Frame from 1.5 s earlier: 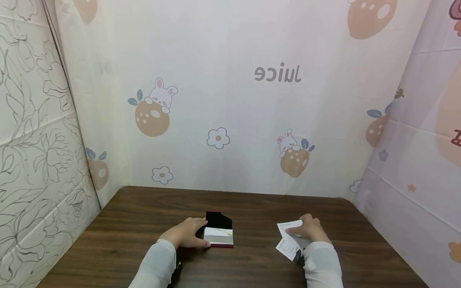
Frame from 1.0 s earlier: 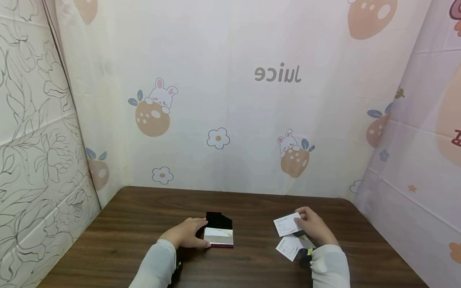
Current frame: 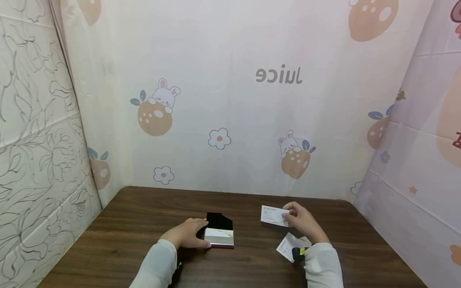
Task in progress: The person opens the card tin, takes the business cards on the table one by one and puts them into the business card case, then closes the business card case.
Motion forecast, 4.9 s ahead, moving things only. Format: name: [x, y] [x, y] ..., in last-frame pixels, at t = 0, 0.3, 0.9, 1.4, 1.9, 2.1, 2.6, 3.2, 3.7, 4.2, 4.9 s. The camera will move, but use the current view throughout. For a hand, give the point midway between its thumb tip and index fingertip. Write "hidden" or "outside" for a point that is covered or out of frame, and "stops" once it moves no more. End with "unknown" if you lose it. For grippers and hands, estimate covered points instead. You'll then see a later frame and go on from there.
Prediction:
white business card: [275, 216] [263, 215] [232, 220] [222, 223] [219, 227] [219, 228] [219, 231] stops
right hand: [290, 214] [278, 213] [246, 216] [235, 219] [233, 223] [233, 224] [233, 230] [233, 234] [233, 235] [248, 227] [298, 236]

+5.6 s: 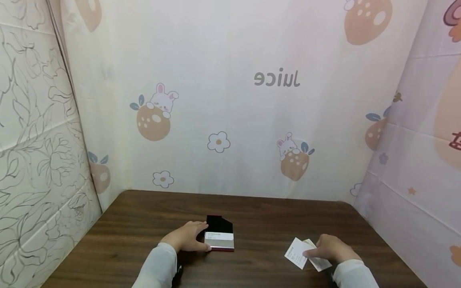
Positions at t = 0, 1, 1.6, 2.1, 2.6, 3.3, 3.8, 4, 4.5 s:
white business card: [316, 255] [313, 246] [309, 240] [283, 229] [243, 225] [220, 228] [217, 232] [216, 235] [217, 235]
right hand: [320, 258] [322, 239] [318, 232] [293, 223] [253, 220] [229, 222] [226, 228] [226, 233] [228, 235]

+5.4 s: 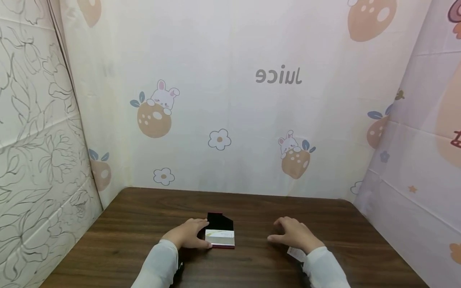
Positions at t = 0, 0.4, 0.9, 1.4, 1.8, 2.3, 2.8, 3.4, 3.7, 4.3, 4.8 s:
white business card: [297, 254] [300, 250] [298, 248] [296, 246] [296, 239] [295, 234] [296, 227] [289, 225] [275, 217] [243, 212] [222, 220]
right hand: [279, 234] [300, 241] [309, 249] [307, 247] [303, 238] [300, 230] [303, 228] [296, 225] [285, 221] [254, 214] [234, 217]

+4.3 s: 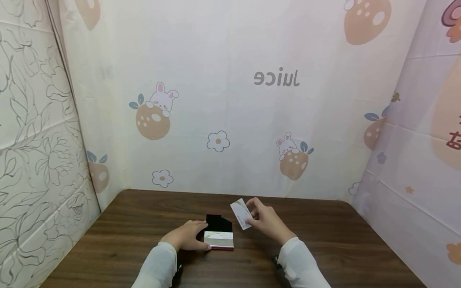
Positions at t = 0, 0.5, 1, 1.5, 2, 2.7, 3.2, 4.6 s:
white business card: [242, 214] [221, 221] [220, 228] [218, 235] stops
left hand: [216, 238] [216, 237] [216, 237] [216, 238] [216, 238] [216, 238] [215, 224] [219, 220]
right hand: [253, 215] [233, 218] [229, 222] [229, 235] [237, 235] [239, 242] stops

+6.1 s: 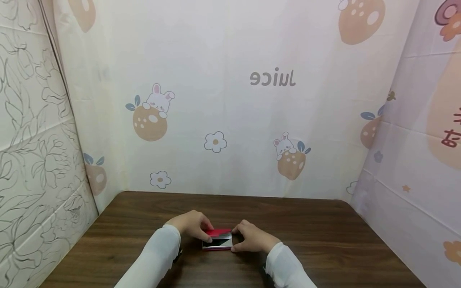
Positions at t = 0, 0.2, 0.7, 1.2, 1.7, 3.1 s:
red business card case: [218, 239] [218, 239] [218, 240] [219, 240] [217, 240] [229, 241]
left hand: [218, 239] [219, 241] [219, 243] [219, 245] [219, 244] [228, 244]

